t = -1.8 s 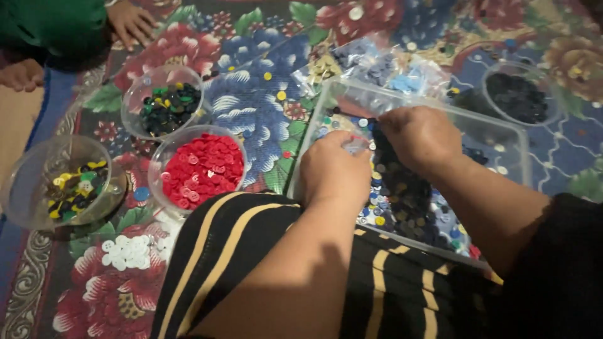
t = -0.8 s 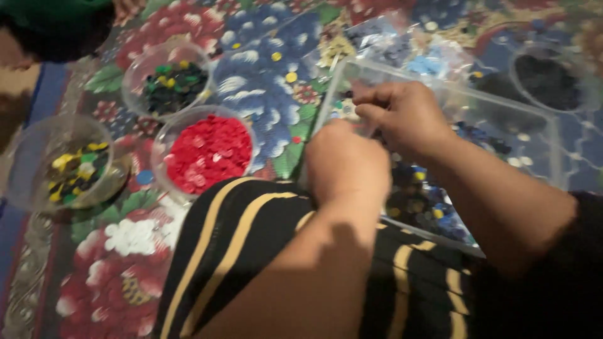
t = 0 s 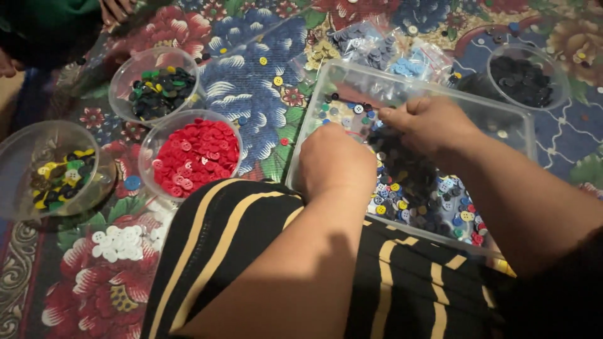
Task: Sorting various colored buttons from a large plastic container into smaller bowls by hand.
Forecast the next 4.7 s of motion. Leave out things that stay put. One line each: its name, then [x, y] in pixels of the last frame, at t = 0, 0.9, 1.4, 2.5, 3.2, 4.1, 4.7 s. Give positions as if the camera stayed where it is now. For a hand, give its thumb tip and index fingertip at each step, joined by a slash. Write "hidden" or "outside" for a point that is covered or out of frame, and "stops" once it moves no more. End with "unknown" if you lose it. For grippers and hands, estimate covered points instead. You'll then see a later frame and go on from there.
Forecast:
small clear zip bag of buttons: [362, 136] [363, 128] [361, 127] hidden [458, 189] stops
left hand: [353, 154]/[344, 149] [350, 145]/[349, 140] [353, 148]/[356, 142] [365, 157]/[363, 161] [337, 147]/[346, 144] [371, 131]/[371, 130] [385, 134]/[381, 128]
right hand: [385, 112]/[394, 129] [382, 120]/[377, 112] [383, 105]/[384, 112] [375, 149]/[376, 147] [477, 185]/[472, 178] [480, 196]/[472, 188] [479, 194]/[473, 186]

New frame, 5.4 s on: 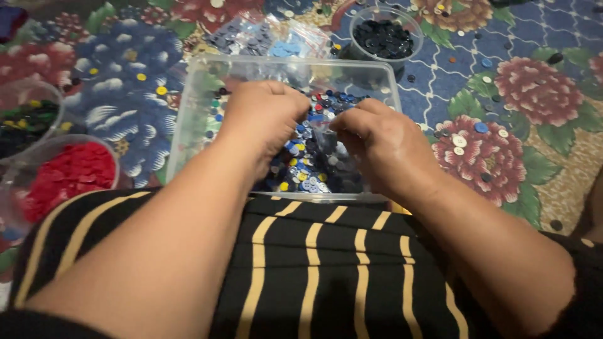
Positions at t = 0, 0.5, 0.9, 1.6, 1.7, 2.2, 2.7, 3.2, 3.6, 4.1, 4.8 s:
small clear zip bag of buttons: [327, 141] [335, 143] [334, 145] [333, 145] [333, 146] [332, 159] [339, 150] [341, 144] [346, 146] [339, 142] [338, 146]
left hand: [299, 107]/[308, 110] [266, 120]/[275, 117] [288, 129]/[286, 129] [295, 127]/[295, 131] [292, 119]/[291, 126] [315, 142]/[317, 146] [324, 143]/[327, 139] [325, 138]/[325, 135] [326, 137]/[328, 135] [243, 133]/[253, 134] [255, 132]/[270, 132]
right hand: [351, 138]/[336, 129] [356, 147]/[349, 137] [352, 145]/[348, 136] [350, 144]/[347, 137] [350, 144]/[345, 139] [349, 160]/[339, 149] [352, 151]/[339, 135] [329, 166]/[339, 114] [337, 165]/[338, 135] [336, 154]/[343, 139] [333, 156]/[338, 141]

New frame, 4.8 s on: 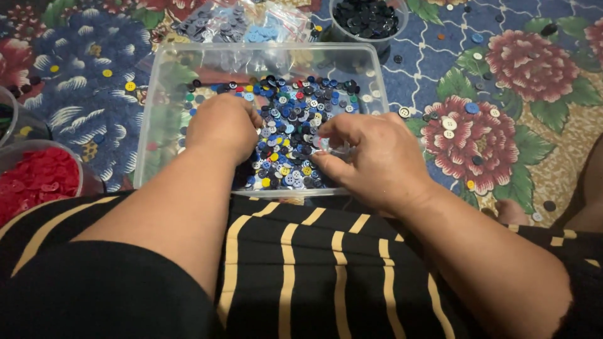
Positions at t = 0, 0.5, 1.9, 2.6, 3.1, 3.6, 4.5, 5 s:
small clear zip bag of buttons: [329, 147] [349, 116] [336, 141] [336, 137] [337, 146] [335, 133] stops
left hand: [242, 133]/[258, 132] [261, 126]/[256, 135] [298, 126]/[297, 116] [288, 101]/[287, 109] [329, 140]/[317, 141] [263, 136]/[264, 134] [301, 106]/[296, 108] [266, 123]/[289, 93]
right hand: [323, 157]/[328, 141] [355, 90]/[350, 78] [329, 159]/[329, 117] [332, 155]/[333, 114] [335, 157]/[328, 118] [329, 150]/[332, 115] stops

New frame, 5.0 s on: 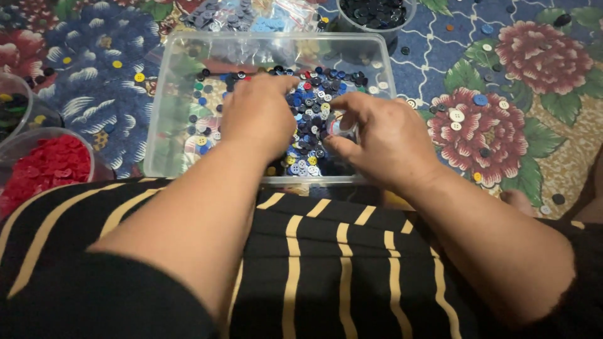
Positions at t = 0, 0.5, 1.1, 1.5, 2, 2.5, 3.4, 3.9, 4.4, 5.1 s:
small clear zip bag of buttons: [340, 126] [344, 125] [344, 128] [344, 127] [334, 113] [309, 117] [254, 91] [255, 126] [269, 121] [270, 109]
left hand: [273, 113]/[296, 82] [263, 110]/[268, 106] [310, 102]/[300, 106] [300, 99]/[288, 105] [306, 97]/[312, 109] [296, 106]/[300, 104] [239, 73]/[243, 100] [226, 98]/[216, 103] [241, 115]/[257, 110] [269, 127]/[280, 116]
right hand: [336, 141]/[338, 107] [339, 141]/[338, 108] [339, 145]/[335, 110] [338, 144]/[335, 110] [323, 134]/[324, 88] [325, 121]/[314, 104] [325, 133]/[318, 119] [308, 172]/[303, 162] [300, 130]/[303, 129] [280, 116]/[285, 116]

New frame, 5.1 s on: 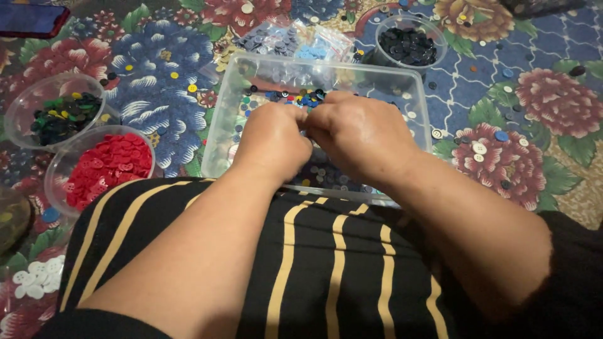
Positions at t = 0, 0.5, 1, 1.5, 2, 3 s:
small clear zip bag of buttons: [302, 124] [305, 115] [293, 113] [301, 123] [306, 131] [306, 129]
left hand: [299, 140]/[309, 131] [310, 140]/[305, 97] [284, 127]/[297, 108] [295, 130]/[304, 125] [298, 145]/[303, 133] [303, 143]/[309, 132]
right hand: [312, 130]/[315, 131] [312, 123]/[306, 125] [350, 191]/[344, 180] [341, 175]/[341, 165] [319, 126]/[319, 124] [337, 122]/[342, 127]

